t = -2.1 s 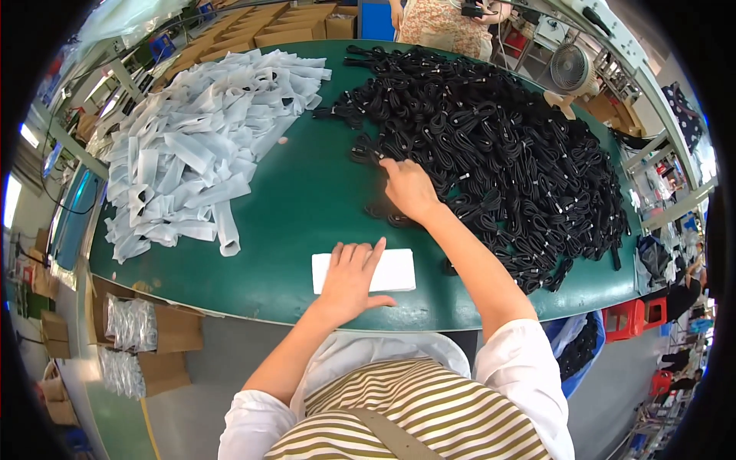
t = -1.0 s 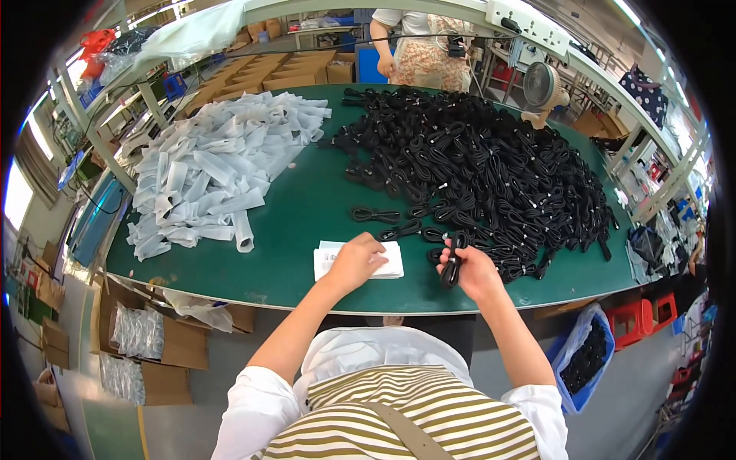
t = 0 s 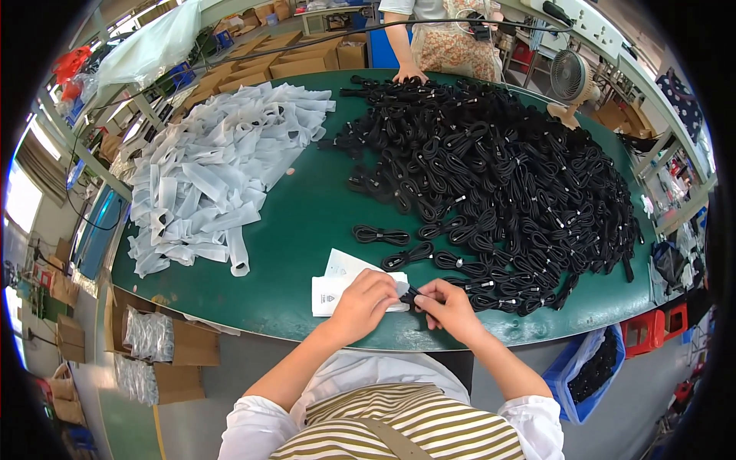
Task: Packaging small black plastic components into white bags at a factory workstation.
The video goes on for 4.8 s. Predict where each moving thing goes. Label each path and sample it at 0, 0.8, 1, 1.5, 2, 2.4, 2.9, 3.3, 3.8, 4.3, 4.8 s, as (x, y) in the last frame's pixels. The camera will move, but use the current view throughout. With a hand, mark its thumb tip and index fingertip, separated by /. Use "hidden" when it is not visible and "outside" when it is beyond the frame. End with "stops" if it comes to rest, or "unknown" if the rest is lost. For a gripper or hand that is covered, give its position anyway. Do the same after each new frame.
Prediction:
translucent white bag: (363, 276) (302, 216) (264, 206) (287, 192) stops
coiled black cable: hidden hidden hidden hidden (435, 241) (427, 298) (418, 314) (364, 278) hidden hidden hidden
translucent white bag: hidden (360, 296) (360, 296) (360, 296) (360, 296) (362, 295) (373, 281) (357, 266) (268, 215) (275, 210) (275, 210)
coiled black cable: hidden hidden hidden hidden hidden (433, 244) (433, 244) (433, 244) (428, 244) (435, 265) (423, 311)
left hand: (393, 297)/(392, 293) (293, 206)/(294, 208) (289, 187)/(287, 188) (341, 247)/(340, 235) (393, 296)/(394, 289) (392, 301)/(390, 296) (394, 310)/(396, 306) (355, 268)/(351, 265) (307, 217)/(305, 210) (398, 297)/(395, 294) (395, 307)/(393, 302)
right hand: (420, 302)/(417, 291) (388, 254)/(390, 236) (383, 255)/(384, 236) (391, 273)/(396, 262) (437, 257)/(441, 238) (431, 304)/(430, 284) (418, 313)/(413, 304) (396, 289)/(394, 274) (436, 255)/(430, 239) (433, 276)/(430, 261) (424, 313)/(418, 296)

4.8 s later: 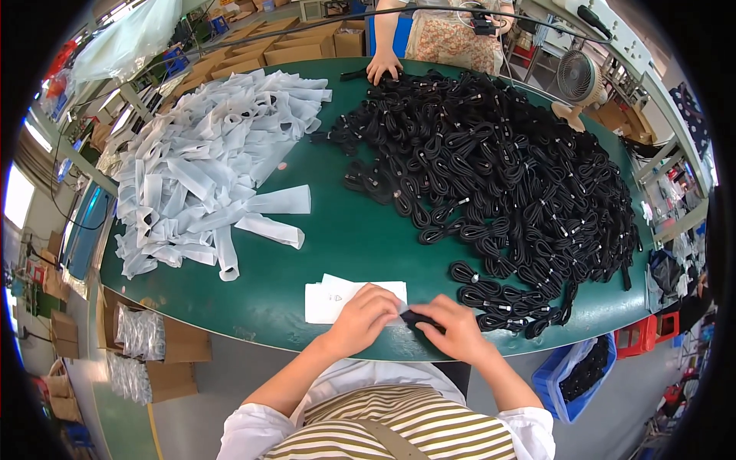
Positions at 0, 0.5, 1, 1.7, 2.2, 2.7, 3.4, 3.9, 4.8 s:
coiled black cable: (422, 322) (378, 300) hidden hidden hidden hidden hidden hidden hidden
translucent white bag: (361, 297) (370, 298) (265, 248) (272, 224) stops
coiled black cable: hidden (480, 290) (483, 294) (441, 292) (419, 323) (338, 284) hidden hidden hidden
translucent white bag: hidden hidden (357, 304) (355, 301) (369, 301) (337, 288) (275, 240) stops
coiled black cable: hidden hidden hidden hidden (473, 292) (473, 292) (474, 255) (420, 316) hidden
translucent white bag: hidden hidden hidden hidden hidden hidden (357, 301) (357, 301) (251, 280)
left hand: (393, 315)/(391, 311) (372, 300)/(363, 298) (286, 232)/(282, 232) (391, 304)/(389, 300) (394, 317)/(394, 314) (334, 276)/(332, 279) (393, 303)/(394, 295) (387, 304)/(384, 298) (262, 260)/(259, 264)
right hand: (422, 322)/(417, 305) (399, 316)/(398, 296) (481, 292)/(484, 275) (444, 298)/(453, 286) (418, 323)/(421, 310) (414, 312)/(417, 289) (474, 271)/(479, 253) (430, 320)/(425, 304) (496, 275)/(498, 254)

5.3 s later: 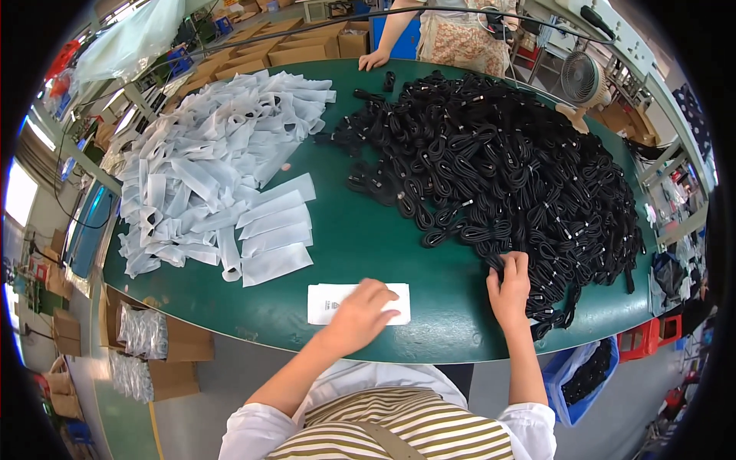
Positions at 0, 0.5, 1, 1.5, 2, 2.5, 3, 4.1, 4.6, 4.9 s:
coiled black cable: (501, 267) (426, 307) (412, 313) (412, 296) (395, 296) (382, 299) (385, 302) (381, 301) (386, 300) (387, 305)
translucent white bag: (359, 304) (361, 303) (366, 293) (372, 293) (371, 305) (377, 323) (382, 327) (373, 329) (379, 336) (385, 344)
left hand: (392, 307)/(393, 299) (391, 309)/(388, 304) (393, 311)/(395, 309) (394, 297)/(389, 293) (385, 283)/(382, 290) (367, 275)/(383, 280) (368, 283)/(385, 286) (361, 284)/(372, 288) (366, 287)/(369, 290) (376, 289)/(377, 292)
right hand: (494, 271)/(500, 257) (428, 319)/(431, 295) (414, 322)/(420, 310) (408, 307)/(418, 292) (386, 307)/(393, 295) (391, 319)/(397, 306) (385, 334)/(389, 326) (391, 324)/(398, 319) (397, 321)/(403, 320) (397, 322)/(403, 319)

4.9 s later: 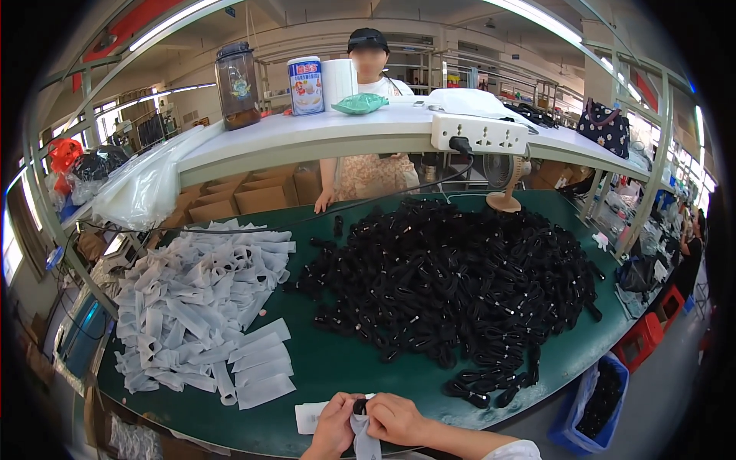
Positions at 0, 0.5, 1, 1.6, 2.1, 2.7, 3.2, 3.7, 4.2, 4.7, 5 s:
translucent white bag: (266, 333) (266, 333) (266, 333) (266, 333) (266, 333) (266, 333) (266, 333) (266, 333) (266, 333) (279, 316) (285, 299)
translucent white bag: (254, 346) (254, 346) (254, 346) (254, 346) (254, 346) (254, 346) (254, 346) (254, 346) (254, 346) (271, 327) (285, 307)
translucent white bag: (259, 358) (259, 358) (259, 358) (259, 358) (259, 358) (259, 358) (259, 358) (259, 358) (259, 358) (275, 337) (289, 315)
translucent white bag: (263, 371) (263, 371) (263, 371) (263, 371) (263, 371) (263, 371) (263, 371) (263, 371) (266, 370) (281, 348) (292, 328)
translucent white bag: (266, 391) (266, 391) (266, 391) (266, 391) (266, 391) (266, 391) (266, 391) (266, 391) (269, 383) (284, 358) (293, 338)
translucent white bag: (365, 437) (358, 427) (361, 422) (361, 424) (364, 418) (355, 407) (347, 405) (313, 414) (261, 394) (279, 365) (290, 348)
left hand: (350, 398)/(352, 401) (343, 401)/(357, 391) (347, 402)/(360, 389) (341, 396)/(363, 395) (375, 419)/(358, 381) (351, 426)/(344, 385) (332, 425)/(343, 396) (313, 421)/(326, 398) (264, 402)/(258, 367) (292, 384)/(283, 336) (301, 371)/(295, 324)
right hand: (371, 419)/(374, 415) (372, 407)/(375, 400) (375, 403)/(374, 394) (380, 401)/(382, 397) (377, 408)/(375, 400) (364, 412)/(368, 404) (373, 399)/(375, 390) (376, 385)/(381, 379) (280, 350)/(275, 337) (290, 337)/(282, 325) (312, 285)/(306, 275)

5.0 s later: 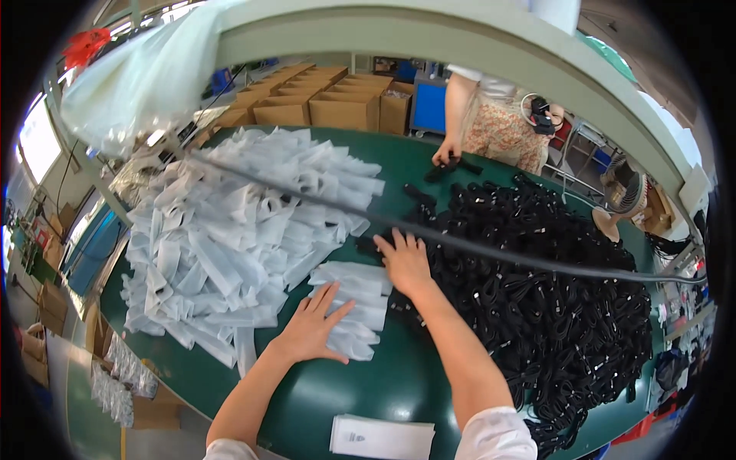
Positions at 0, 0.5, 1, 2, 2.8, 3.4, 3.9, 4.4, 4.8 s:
coiled black cable: hidden hidden hidden (516, 420) (468, 425) (452, 439) (438, 448) outside (431, 459)
left hand: (343, 362)/(354, 304) (334, 361)/(342, 305) (400, 355)/(412, 297) (424, 374)/(446, 327) (397, 452)/(409, 429) (416, 436)/(415, 435) (406, 439)/(406, 438) (405, 458)/(407, 458) (404, 459)/(405, 459)
right hand: (385, 252)/(381, 236) (403, 290)/(404, 273) (472, 399)/(480, 385) (531, 429)/(537, 421) (468, 440)/(472, 425) (455, 451)/(460, 437) (446, 458)/(447, 444) outside/(440, 459) outside/(433, 458)

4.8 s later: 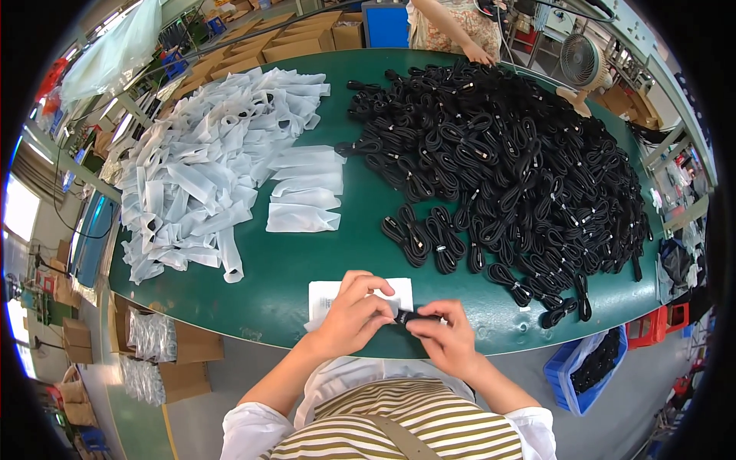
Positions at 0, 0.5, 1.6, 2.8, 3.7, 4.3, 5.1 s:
translucent white bag: (304, 219) (304, 219) (304, 219) (304, 219) (308, 214) (309, 203) (309, 204)
coiled black cable: (416, 319) (397, 308) hidden hidden hidden hidden hidden
translucent white bag: (366, 307) (360, 309) (291, 241) (291, 241) (308, 232) (307, 219) (304, 221)
coiled black cable: (415, 231) (415, 231) (442, 275) hidden hidden hidden hidden
translucent white bag: hidden hidden (359, 301) (264, 272) (307, 249) (309, 241) (304, 242)
coiled black cable: (403, 240) (403, 240) (403, 240) (403, 240) (403, 240) (406, 240) (427, 307)
left hand: (387, 321)/(386, 317) (372, 313)/(369, 311) (402, 303)/(400, 298) (255, 258)/(252, 261) (313, 265)/(316, 220) (328, 252)/(332, 212) (390, 301)/(389, 299)
right hand: (418, 332)/(415, 312) (396, 321)/(401, 302) (450, 286)/(450, 275) (364, 236)/(362, 233) (338, 209)/(345, 219) (412, 245)/(413, 228) (444, 318)/(437, 304)

